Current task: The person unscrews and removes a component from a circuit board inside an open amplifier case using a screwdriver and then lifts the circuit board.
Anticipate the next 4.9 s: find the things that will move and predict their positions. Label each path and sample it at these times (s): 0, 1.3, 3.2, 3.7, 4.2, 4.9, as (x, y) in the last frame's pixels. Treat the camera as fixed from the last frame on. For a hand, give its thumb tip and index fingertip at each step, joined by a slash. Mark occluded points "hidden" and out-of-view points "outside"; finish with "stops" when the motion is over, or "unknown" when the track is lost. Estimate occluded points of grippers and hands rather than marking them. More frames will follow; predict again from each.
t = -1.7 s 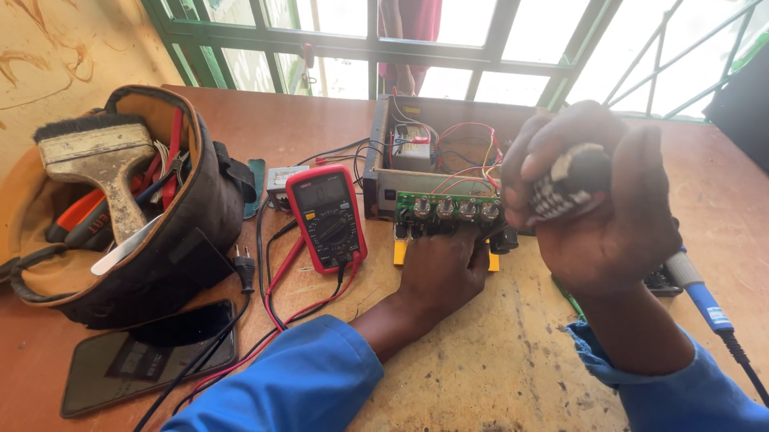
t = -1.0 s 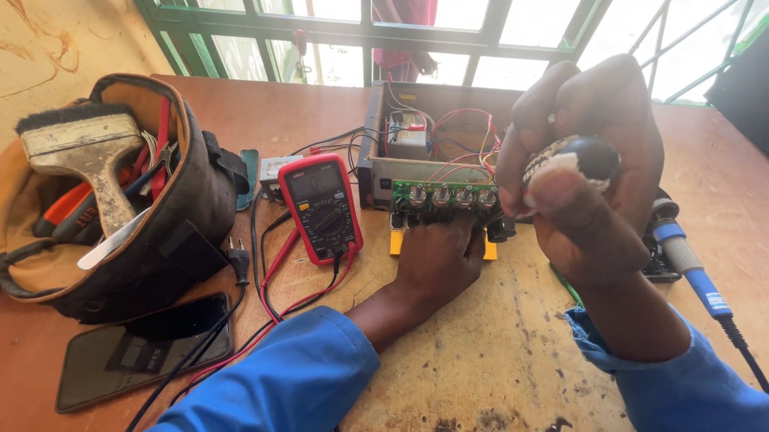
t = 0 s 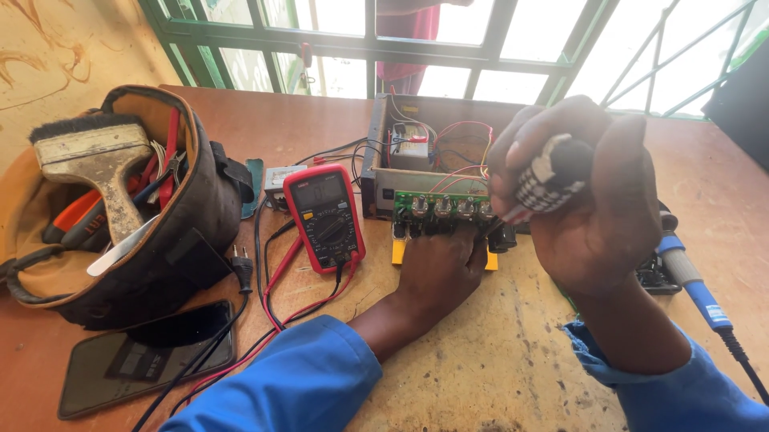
screwdriver with red, white and black handle: (537, 190) (533, 188) hidden hidden (687, 136) (582, 134)
left hand: (479, 242)/(470, 242) (475, 248)/(468, 241) (454, 232)/(444, 225) (555, 289)/(544, 284) (566, 287)/(562, 279) (455, 266)/(448, 240)

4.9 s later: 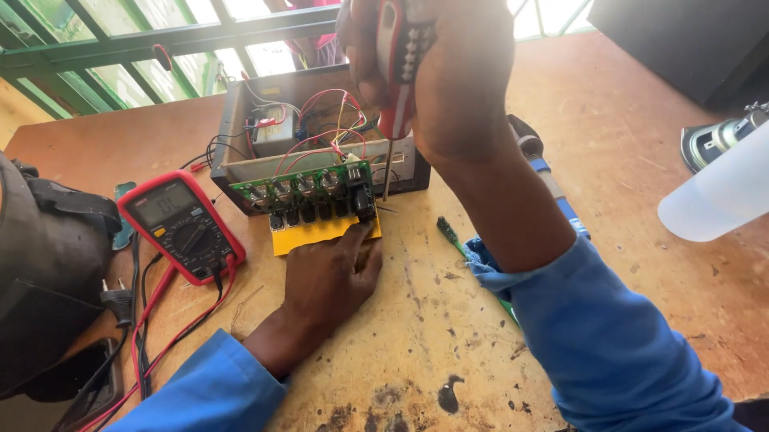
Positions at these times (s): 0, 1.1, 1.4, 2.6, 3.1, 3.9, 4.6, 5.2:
screwdriver with red, white and black handle: (396, 98) (394, 114) (381, 125) (420, 115) (393, 126) (381, 151) (381, 140) (372, 153)
right hand: outside/(361, 47) (420, 3)/(376, 71) (397, 32)/(363, 94) (458, 16)/(433, 69) (420, 45)/(384, 99) (432, 60)/(382, 103) (413, 46)/(387, 74) (402, 91)/(382, 87)

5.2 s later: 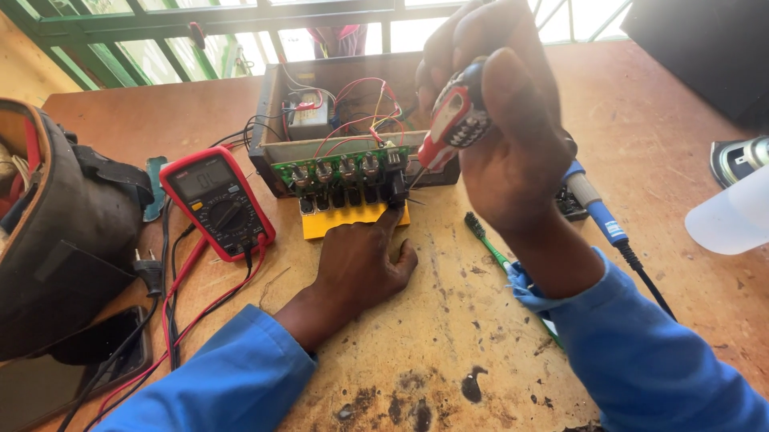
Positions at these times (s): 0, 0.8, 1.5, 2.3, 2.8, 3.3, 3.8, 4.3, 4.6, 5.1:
screwdriver with red, white and black handle: (446, 132) (454, 128) (453, 125) (462, 130) (454, 122) (458, 120) (452, 124) (463, 119) (469, 127) (473, 143)
right hand: (496, 66)/(460, 66) (511, 40)/(465, 81) (514, 42)/(479, 58) (523, 37)/(472, 93) (540, 8)/(477, 45) (536, 13)/(479, 61) (540, 12)/(456, 64) outside/(459, 76) (526, 51)/(489, 65) (517, 94)/(478, 90)

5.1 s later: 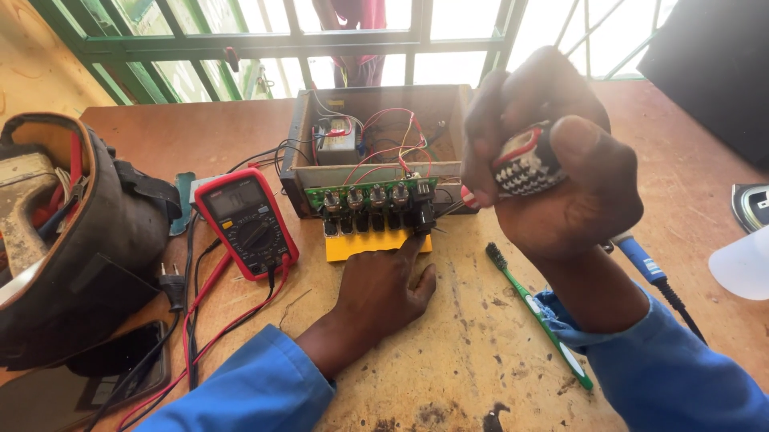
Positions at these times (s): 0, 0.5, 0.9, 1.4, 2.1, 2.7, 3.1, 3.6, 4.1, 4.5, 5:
screwdriver with red, white and black handle: (511, 175) (533, 175) (507, 159) (505, 162) (537, 168) (527, 180) (539, 180) (534, 174) (509, 163) (529, 170) (536, 176)
right hand: (559, 134)/(515, 126) (575, 113)/(547, 111) (565, 94)/(512, 118) (570, 90)/(517, 109) (630, 49)/(526, 154) (605, 106)/(519, 146) (596, 71)/(518, 170) (573, 90)/(520, 148) (573, 85)/(510, 116) (579, 125)/(547, 124) (591, 85)/(525, 162)

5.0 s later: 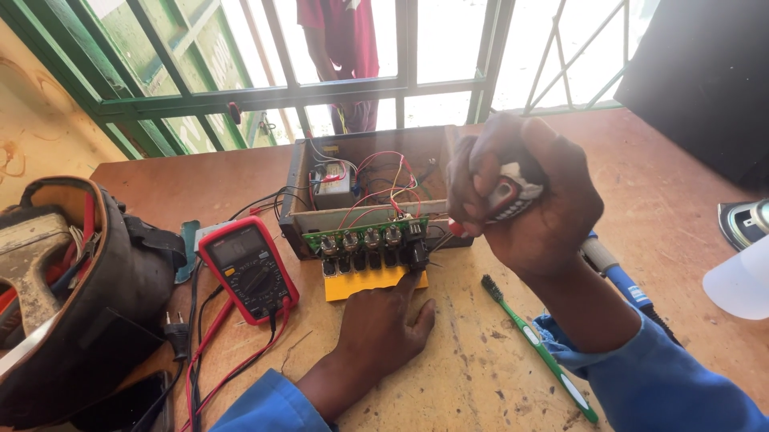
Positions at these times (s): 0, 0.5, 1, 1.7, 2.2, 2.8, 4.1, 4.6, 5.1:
screwdriver with red, white and black handle: (495, 204) (481, 201) (482, 197) (474, 201) (486, 204) (482, 207) (483, 191) (481, 199) (473, 206)
left hand: (430, 306)/(420, 264) (430, 307)/(419, 263) (431, 307)/(421, 262) (430, 305)/(422, 262) (431, 306)/(421, 256) (433, 308)/(420, 261) (426, 290)/(425, 278) (425, 291)/(420, 275) (420, 287)/(422, 274)
right hand: (530, 126)/(485, 192) (530, 131)/(477, 169) (530, 141)/(502, 139) (528, 135)/(492, 147) (521, 164)/(502, 157) (528, 165)/(490, 164) (548, 100)/(487, 167) (543, 100)/(486, 174) (531, 111)/(467, 188)

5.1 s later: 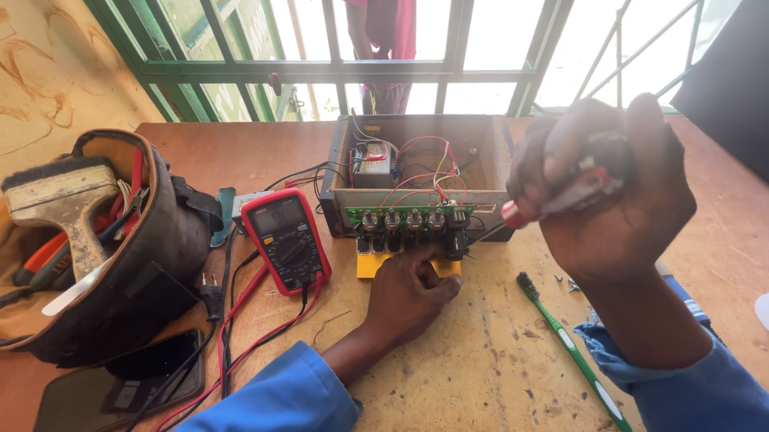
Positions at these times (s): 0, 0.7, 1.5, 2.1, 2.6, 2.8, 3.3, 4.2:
screwdriver with red, white and black handle: (555, 198) (569, 215) (584, 195) (585, 191) (552, 206) (557, 206) (570, 194) (561, 198)
right hand: (645, 98)/(548, 179) (633, 155)/(585, 175) (645, 135)/(585, 153) (657, 132)/(591, 149) (609, 145)/(565, 159) (621, 146)/(578, 160) (633, 139)/(595, 150) (628, 135)/(586, 151)

